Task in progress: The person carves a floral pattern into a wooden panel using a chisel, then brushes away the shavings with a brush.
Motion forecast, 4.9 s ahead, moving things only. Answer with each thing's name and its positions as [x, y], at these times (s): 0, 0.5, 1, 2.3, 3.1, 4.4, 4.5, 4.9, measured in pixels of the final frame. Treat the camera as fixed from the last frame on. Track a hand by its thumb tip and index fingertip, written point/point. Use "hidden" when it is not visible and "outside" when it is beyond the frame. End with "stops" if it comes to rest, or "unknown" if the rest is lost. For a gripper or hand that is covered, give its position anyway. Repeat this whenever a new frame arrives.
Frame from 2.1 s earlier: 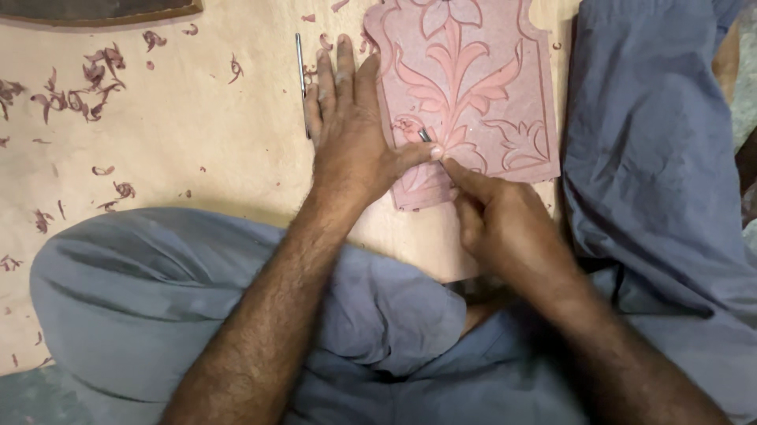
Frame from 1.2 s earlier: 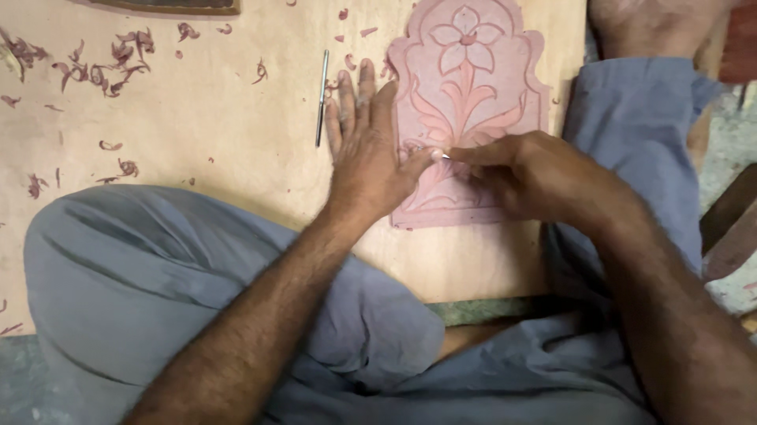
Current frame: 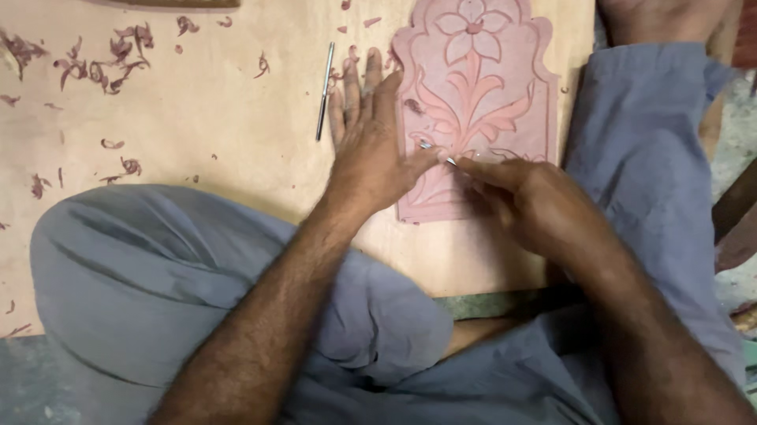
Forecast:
black-handled carving chisel: [457, 165] [456, 167] [480, 180] [463, 179] [461, 163] [535, 151] [523, 154] [474, 199]
left hand: [439, 160]/[391, 70] [436, 161]/[387, 67] [407, 131]/[395, 67] [446, 170]/[392, 66] [441, 161]/[393, 67] [393, 116]/[393, 84] [404, 127]/[391, 81] [445, 162]/[396, 73]
right hand: [478, 191]/[461, 162] [471, 190]/[454, 163] [488, 203]/[482, 168] [484, 209]/[466, 177] [481, 199]/[462, 159] [537, 172]/[535, 136] [528, 175]/[525, 140] [488, 219]/[471, 181]

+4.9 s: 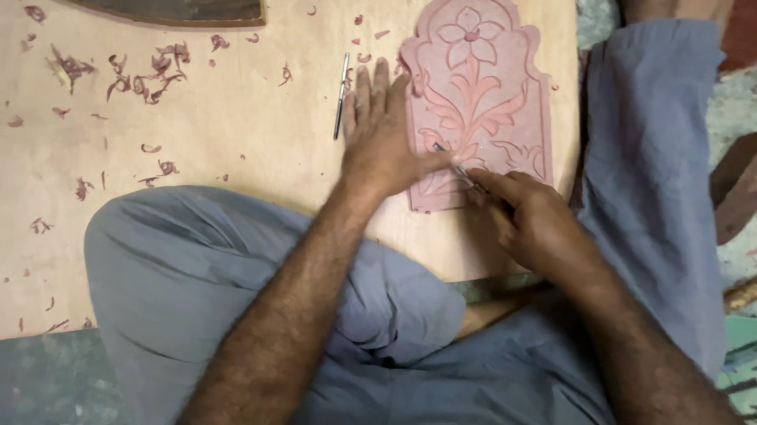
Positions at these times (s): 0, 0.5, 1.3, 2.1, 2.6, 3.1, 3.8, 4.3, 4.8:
black-handled carving chisel: [474, 188] [469, 168] [470, 162] [507, 120] [464, 170] [466, 159] [466, 157] [471, 145] [491, 162]
left hand: [445, 157]/[397, 77] [456, 163]/[403, 73] [459, 161]/[403, 72] [427, 135]/[405, 71] [454, 165]/[402, 68] [460, 156]/[403, 69] [462, 155]/[401, 72] [460, 146]/[405, 72] [428, 125]/[415, 73]
right hand: [489, 206]/[471, 171] [496, 199]/[474, 168] [494, 195]/[479, 164] [528, 157]/[517, 122] [474, 204]/[469, 175] [492, 196]/[472, 163] [504, 191]/[474, 162] [510, 160]/[476, 147] [519, 199]/[496, 161]

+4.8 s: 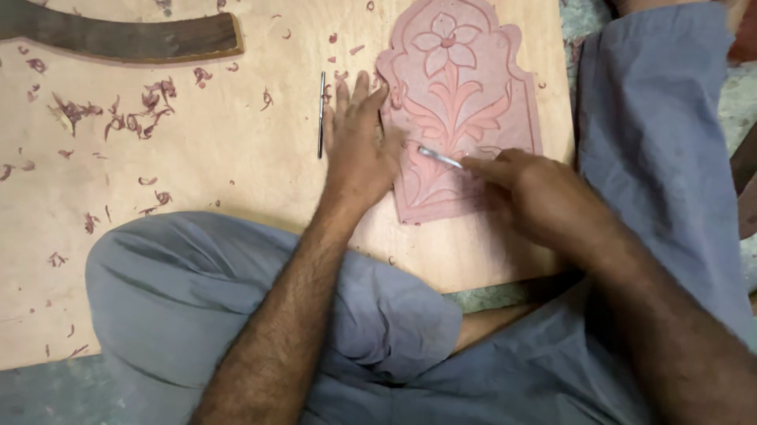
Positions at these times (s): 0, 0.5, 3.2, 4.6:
black-handled carving chisel: [460, 165] [441, 153] [378, 97] [375, 100]
left hand: [398, 136]/[380, 88] [431, 157]/[370, 86] [394, 113]/[379, 95] [398, 112]/[379, 103]
right hand: [491, 199]/[465, 164] [471, 172]/[446, 154] [341, 51]/[358, 50] [346, 79]/[308, 35]

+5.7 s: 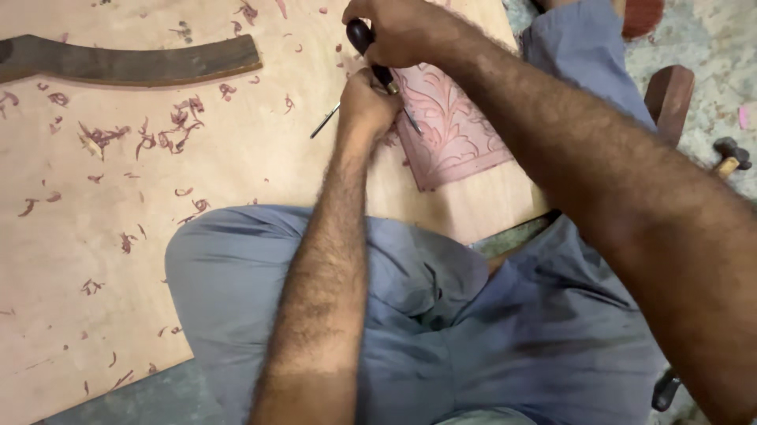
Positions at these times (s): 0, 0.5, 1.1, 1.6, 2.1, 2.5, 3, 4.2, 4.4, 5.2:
black-handled carving chisel: [388, 83] [376, 68] [540, 68] [468, 110] [415, 125] [422, 106] [429, 108] [440, 102] [443, 88] [512, 197]
left hand: [395, 94]/[388, 85] [387, 84]/[385, 76] [388, 140]/[394, 127] [404, 191]/[405, 148] [407, 152]/[360, 126] [406, 155]/[363, 129] [413, 154]/[366, 127] [409, 151]/[362, 126] [414, 151]/[364, 127] [380, 131]/[374, 127]
right hand: [374, 54]/[349, 19] [360, 57]/[333, 24] [541, 131]/[531, 114] [463, 168]/[461, 163] [440, 189]/[435, 177] [428, 176]/[423, 161] [432, 175]/[425, 164] [438, 171]/[430, 157] [437, 166]/[427, 151] [481, 221]/[470, 207]

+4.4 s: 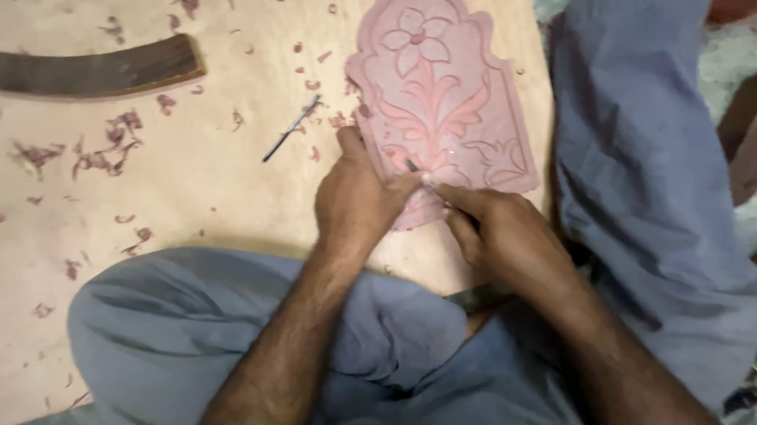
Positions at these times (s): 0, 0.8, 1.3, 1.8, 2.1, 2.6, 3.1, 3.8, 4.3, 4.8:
black-handled carving chisel: [440, 194] [540, 334] [539, 419] stops
thin metal carving blade: [291, 129] [291, 129] [302, 123] [276, 103] [263, 93] stops
wooden brush with red bristles: [727, 12] [727, 12] outside outside outside [343, 91] [420, 250] [601, 106] [423, 215] outside
left hand: [422, 177]/[358, 144] [379, 151]/[371, 145] [373, 145]/[372, 144] [242, 112]/[222, 88] [327, 78]/[300, 49] [367, 183]/[367, 198] [332, 144]/[320, 150] [354, 110]/[326, 75] [264, 99]/[210, 58] [476, 283]/[476, 267]
right hand: [448, 214]/[437, 188] [504, 267]/[491, 248] outside/[753, 7] outside [752, 190]/[704, 230] [386, 154]/[374, 181] [438, 306]/[443, 329] [542, 148]/[517, 167] [506, 281]/[509, 297] [497, 96]/[501, 107]

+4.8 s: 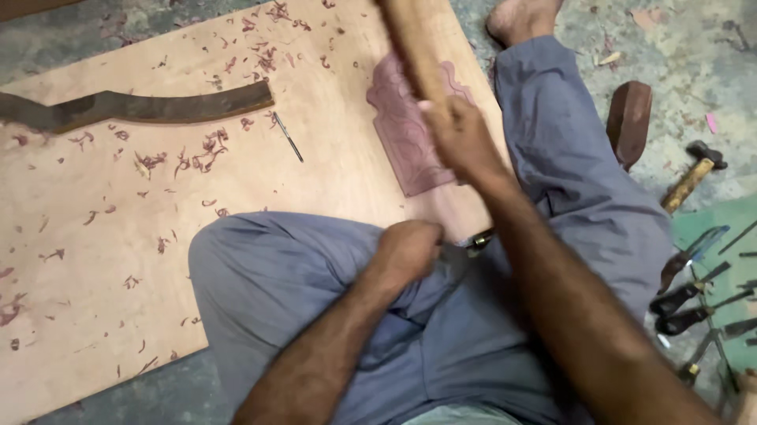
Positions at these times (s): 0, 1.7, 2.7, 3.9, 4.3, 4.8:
black-handled carving chisel: [475, 242] [534, 255] [699, 263] hidden hidden [706, 294]
wooden brush with red bristles: [414, 50] [534, 90] stops
black-handled wide-tip chisel: [695, 287] [695, 287] [695, 287] hidden [436, 204] [506, 143]
left hand: [437, 251]/[436, 241] [495, 260]/[492, 248] [293, 250]/[278, 252] [429, 266]/[418, 257] [400, 229]/[394, 236] [435, 223]/[406, 199]
right hand: [422, 106]/[428, 120] [519, 266]/[512, 237] [675, 265]/[695, 270] [562, 120]/[570, 100] [433, 211]/[435, 192] [503, 147]/[502, 146]

